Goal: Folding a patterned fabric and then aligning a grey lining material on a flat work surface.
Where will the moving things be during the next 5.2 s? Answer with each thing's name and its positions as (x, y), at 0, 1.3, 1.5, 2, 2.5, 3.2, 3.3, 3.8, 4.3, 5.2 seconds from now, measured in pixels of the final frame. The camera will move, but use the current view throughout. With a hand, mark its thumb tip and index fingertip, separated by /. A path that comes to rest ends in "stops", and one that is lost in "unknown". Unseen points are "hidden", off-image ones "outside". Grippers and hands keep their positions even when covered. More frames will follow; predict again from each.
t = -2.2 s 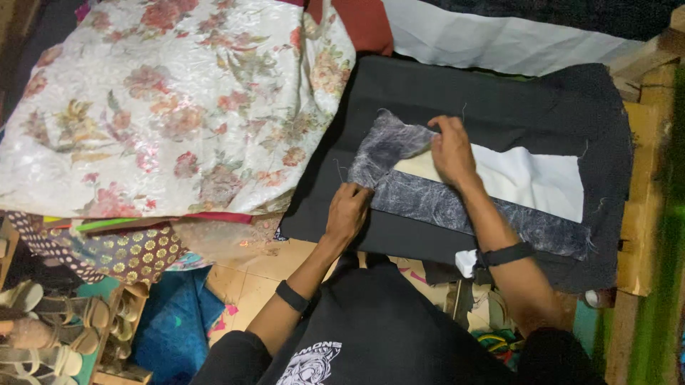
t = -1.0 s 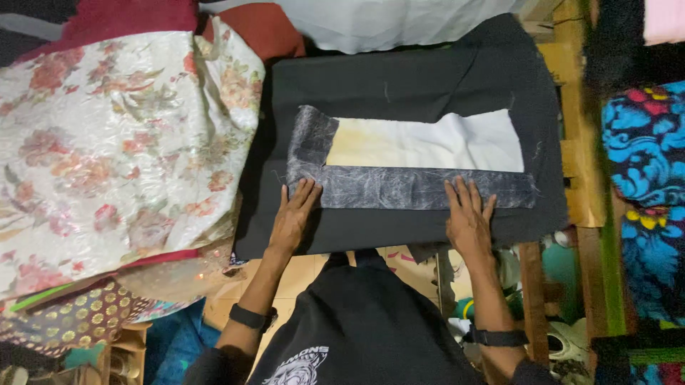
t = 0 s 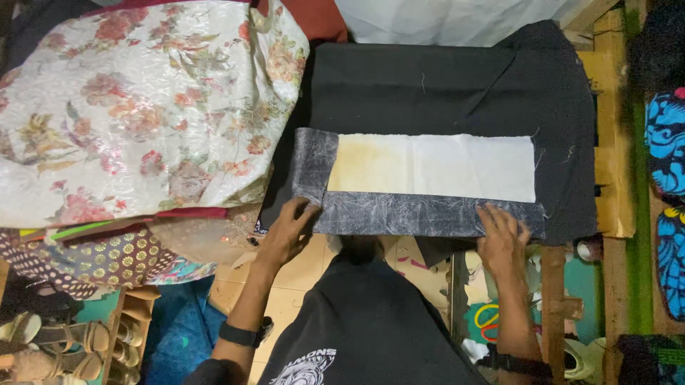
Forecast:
grey lining fabric with white panel: (420, 199) (429, 176) (430, 177) (436, 173) (432, 170) (435, 170) (434, 168) (438, 177) (435, 183) (437, 171)
left hand: (308, 232)/(318, 207) (314, 167)/(305, 161) (325, 170)/(302, 165) (331, 168)/(311, 158) (324, 172)/(310, 159) (318, 171)/(311, 154) (319, 176)/(315, 155) (361, 208)/(363, 178) (339, 201)/(343, 189) (321, 158)/(304, 165)
right hand: (484, 236)/(480, 208) (513, 177)/(521, 174) (507, 171)/(518, 170) (460, 170)/(471, 155) (360, 156)/(326, 152) (342, 169)/(340, 152) (349, 171)/(344, 151) (475, 223)/(478, 187) (494, 201)/(490, 192) (493, 156)/(504, 148)

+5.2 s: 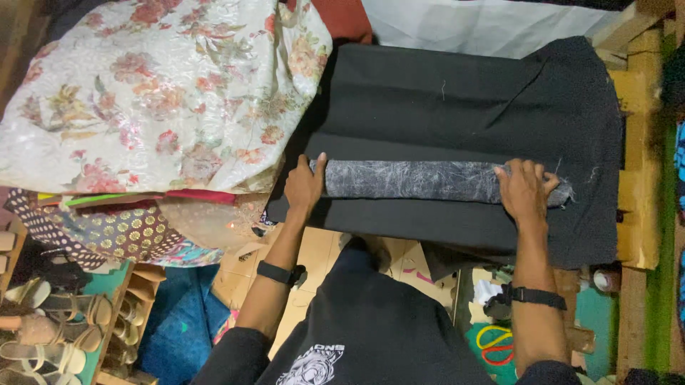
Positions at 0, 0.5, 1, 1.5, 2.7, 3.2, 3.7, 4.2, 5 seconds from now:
grey lining fabric with white panel: (439, 180) (438, 179) (439, 180) (433, 179) (416, 136) (486, 68) (447, 147) (507, 64) (407, 181)
left hand: (324, 156)/(308, 162) (329, 163)/(304, 158) (323, 168)/(305, 157) (321, 165)/(298, 153) (411, 149)/(388, 123) (465, 103)/(465, 51) (441, 134)/(432, 116) (467, 106)/(466, 67) (398, 235)/(384, 214)
right hand: (498, 171)/(511, 164) (465, 184)/(495, 168) (463, 188)/(490, 169) (429, 182)/(441, 164) (430, 135)/(429, 115) (486, 113)/(549, 55) (442, 174)/(479, 106) (477, 124)/(528, 83) (424, 210)/(429, 188)

